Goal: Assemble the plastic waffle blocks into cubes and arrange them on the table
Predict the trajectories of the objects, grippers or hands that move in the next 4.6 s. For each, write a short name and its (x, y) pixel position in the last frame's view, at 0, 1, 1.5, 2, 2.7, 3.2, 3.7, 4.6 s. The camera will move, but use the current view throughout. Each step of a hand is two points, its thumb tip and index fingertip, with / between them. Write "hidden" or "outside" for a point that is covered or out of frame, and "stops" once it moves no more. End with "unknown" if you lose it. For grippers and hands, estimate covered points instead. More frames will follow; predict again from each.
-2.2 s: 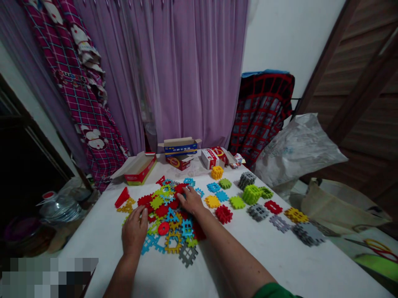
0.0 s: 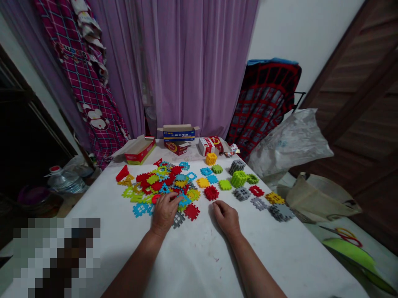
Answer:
blue square waffle piece: (184, 201) (194, 199) (197, 196) (194, 195) (193, 198) (200, 195) (208, 171) (206, 170)
left hand: (175, 202)/(183, 197) (189, 201)/(196, 198) (187, 201)/(189, 193) (190, 203)/(191, 195) (189, 203)/(191, 197) (188, 202)/(189, 190) (176, 195)/(178, 184) (175, 196)/(178, 188)
right hand: (214, 204)/(212, 206) (199, 201)/(202, 200) (201, 201)/(205, 199) (198, 203)/(200, 203) (197, 207)/(199, 202) (203, 202)/(206, 199) (210, 175)/(214, 174) (213, 176)/(210, 177)

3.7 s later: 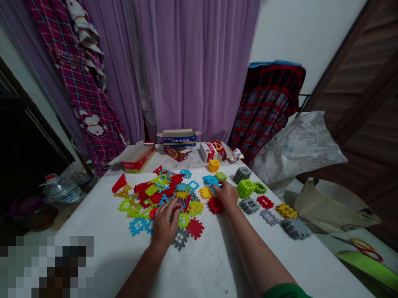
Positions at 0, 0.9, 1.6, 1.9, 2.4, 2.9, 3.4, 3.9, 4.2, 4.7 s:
blue square waffle piece: (193, 185) (193, 185) (193, 185) (193, 185) (194, 184) (183, 194) (175, 200) stops
left hand: (177, 210)/(179, 197) (177, 211)/(180, 201) (174, 210)/(178, 200) (173, 209)/(176, 199) (174, 209)/(177, 199) (172, 202)/(172, 194) (173, 203)/(172, 202) (173, 204)/(172, 204) (173, 203)/(172, 208) (176, 203)/(175, 209)
right hand: (214, 184)/(218, 183) (216, 185)/(213, 186) (203, 185)/(202, 182) (198, 189)/(196, 184) (198, 188)/(197, 184) (192, 197)/(193, 201) (182, 199)/(184, 204) (180, 203)/(182, 208) (180, 202)/(184, 204) (179, 207)/(185, 200)

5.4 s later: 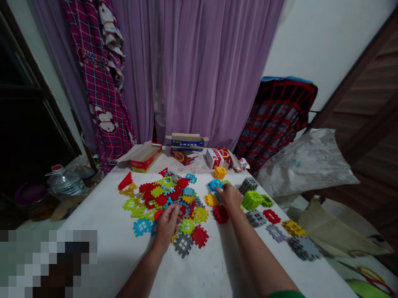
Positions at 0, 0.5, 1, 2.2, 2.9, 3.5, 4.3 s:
blue square waffle piece: (191, 178) (191, 178) (191, 178) (191, 178) (190, 176) (190, 183) (181, 204)
left hand: (181, 206)/(181, 207) (180, 206)/(182, 209) (181, 206)/(182, 209) (174, 203)/(176, 206) (173, 203)/(176, 207) (174, 203)/(176, 205) (180, 205)/(176, 211)
right hand: (218, 187)/(223, 188) (215, 187)/(220, 190) (215, 187)/(220, 189) (208, 188)/(208, 189) (194, 179)/(192, 177) (192, 191)/(191, 190) (185, 214)/(187, 210)

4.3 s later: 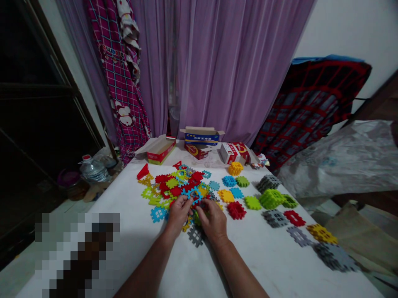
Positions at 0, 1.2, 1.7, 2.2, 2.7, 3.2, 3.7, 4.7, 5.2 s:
blue square waffle piece: (195, 196) (230, 187) (230, 179) stops
blue square waffle piece: (159, 214) (159, 214) (159, 214) (159, 214) (159, 214) (157, 213) (169, 212) (201, 204) (202, 205)
left hand: (195, 197)/(190, 202) (195, 197)/(196, 200) (194, 197)/(195, 202) (195, 198)/(195, 202) (181, 190)/(181, 192) (162, 204)/(163, 203) (173, 214)/(173, 213) (197, 204)/(194, 208) (197, 203)/(193, 206)
right hand: (199, 207)/(201, 202) (225, 188)/(231, 188) (231, 182)/(237, 184) (230, 183)/(237, 185) (214, 204)/(213, 206) (207, 212)/(206, 214) (207, 213)/(205, 215) (207, 211)/(207, 205) (208, 211)/(207, 203)

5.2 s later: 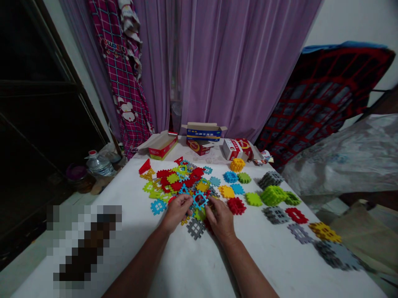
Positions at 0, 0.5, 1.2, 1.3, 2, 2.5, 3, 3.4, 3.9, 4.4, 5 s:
blue square waffle piece: (200, 199) (199, 198) (231, 174) stops
blue square waffle piece: (159, 206) (159, 206) (159, 206) (159, 206) (159, 206) (157, 205) (174, 202) (171, 192) (175, 196) (176, 195) (177, 193)
gray window waffle piece: (196, 228) (196, 228) (196, 228) (196, 228) (196, 228) (196, 228) (196, 228) (196, 228) (186, 222) stops
red solid square waffle piece: (212, 223) (212, 223) (212, 223) (212, 223) (212, 223) (212, 223) (212, 223) (210, 225) (203, 201) (198, 196) (192, 192)
left hand: (195, 198)/(192, 201) (195, 198)/(191, 202) (187, 192)/(187, 194) (185, 192)/(186, 194) (177, 188)/(179, 192) (158, 201)/(155, 197) (175, 207)/(170, 199) (169, 194)/(170, 197) (171, 194)/(171, 200) (173, 195)/(173, 200) (175, 196)/(174, 198)
right hand: (207, 205)/(206, 198) (202, 208)/(205, 202) (231, 179)/(237, 178) (234, 177)/(239, 177) (232, 177)/(239, 178) (226, 194)/(225, 194) (221, 202)/(220, 201) (212, 212)/(210, 216) (196, 215)/(194, 220) (201, 205)/(200, 209) (196, 189)/(196, 197)

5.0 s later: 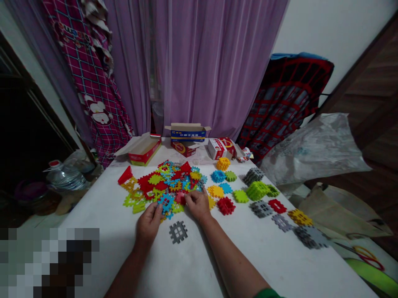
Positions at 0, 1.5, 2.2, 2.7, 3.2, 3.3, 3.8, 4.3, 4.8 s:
blue square waffle piece: (165, 203) (187, 208) (180, 209) (189, 200) (220, 175) stops
left hand: (163, 206)/(163, 208) (181, 208)/(181, 205) (175, 202)/(175, 203) (173, 200)/(175, 200) (176, 202)/(177, 202) (176, 202)/(177, 203) (177, 204)/(177, 203) (174, 203)/(173, 202) (166, 180)/(166, 178)
right hand: (186, 194)/(186, 203) (192, 204)/(192, 203) (186, 216)/(186, 205) (195, 207)/(197, 200) (223, 175)/(228, 176) (222, 175)/(227, 176) (220, 177)/(227, 179) (189, 213)/(187, 217) (191, 210)/(189, 215)

